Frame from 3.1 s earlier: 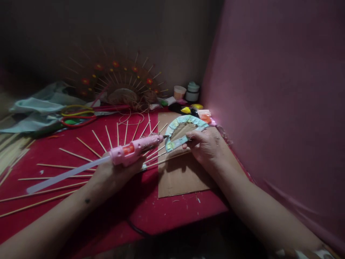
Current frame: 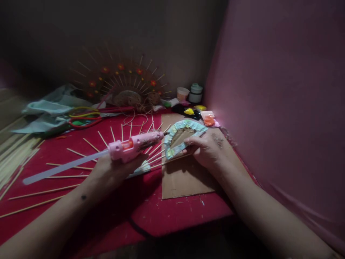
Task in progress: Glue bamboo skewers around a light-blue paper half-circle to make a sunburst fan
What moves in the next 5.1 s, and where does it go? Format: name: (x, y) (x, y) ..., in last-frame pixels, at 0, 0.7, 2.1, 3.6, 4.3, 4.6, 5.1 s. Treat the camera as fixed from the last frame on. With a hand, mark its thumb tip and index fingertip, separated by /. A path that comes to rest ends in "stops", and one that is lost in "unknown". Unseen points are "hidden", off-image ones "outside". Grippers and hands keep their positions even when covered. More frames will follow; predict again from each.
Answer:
light-blue paper-covered cardboard half-circle: (183, 137) (186, 135) (185, 135) (187, 132) (188, 130) stops
right hand: (183, 141)/(182, 131) (187, 139)/(189, 135) (187, 137)/(188, 137) (188, 137)/(192, 133) (189, 135)/(194, 132) (189, 135)/(192, 130) (189, 135)/(192, 129)

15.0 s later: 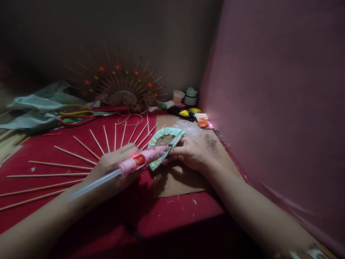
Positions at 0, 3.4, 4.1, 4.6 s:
pink hot glue gun: (141, 160) hidden (148, 145) hidden
right hand: (166, 156)/(159, 143) (159, 158)/(156, 148) (160, 157)/(157, 148) (172, 148)/(166, 132)

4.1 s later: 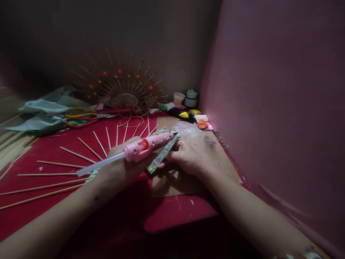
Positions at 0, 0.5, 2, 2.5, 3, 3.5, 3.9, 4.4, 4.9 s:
pink hot glue gun: (147, 147) hidden (125, 147) (123, 146) (128, 146) (133, 147) (129, 146) (198, 149) (214, 158)
light-blue paper-covered cardboard half-circle: (163, 147) (168, 140) (176, 133) (176, 132) (169, 139) (168, 139) (174, 132) (300, 74) (239, 130)
right hand: (159, 158)/(156, 149) (170, 149)/(164, 134) (180, 138)/(183, 136) (180, 139)/(182, 134) (170, 147)/(167, 135) (169, 148)/(166, 139) (177, 141)/(175, 132) (288, 115)/(312, 112) (225, 145)/(222, 139)

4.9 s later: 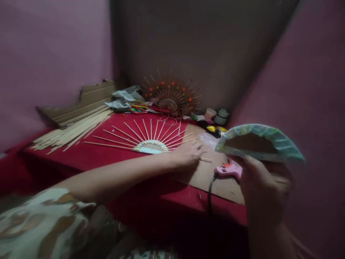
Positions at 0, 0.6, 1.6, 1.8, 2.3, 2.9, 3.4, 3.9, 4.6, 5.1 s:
light-blue paper-covered cardboard half-circle: (258, 145) (171, 140) (173, 138) (169, 138) (159, 143) (157, 147) (156, 147) (152, 148) stops
left hand: (193, 155)/(193, 156) (160, 153)/(158, 130) (163, 149)/(169, 128) (163, 146)/(167, 129) (149, 149)/(161, 132) (147, 153)/(158, 139) (147, 156)/(157, 141) (141, 146)/(148, 140) (138, 147)/(145, 142) (139, 146)/(145, 142)
right hand: (243, 153)/(242, 148) (175, 145)/(173, 132) (163, 146)/(159, 137) (163, 145)/(159, 137) (171, 147)/(167, 139) (171, 150)/(165, 144) (167, 152)/(164, 148) (165, 153)/(162, 147) (169, 154)/(162, 147) (172, 154)/(163, 151)

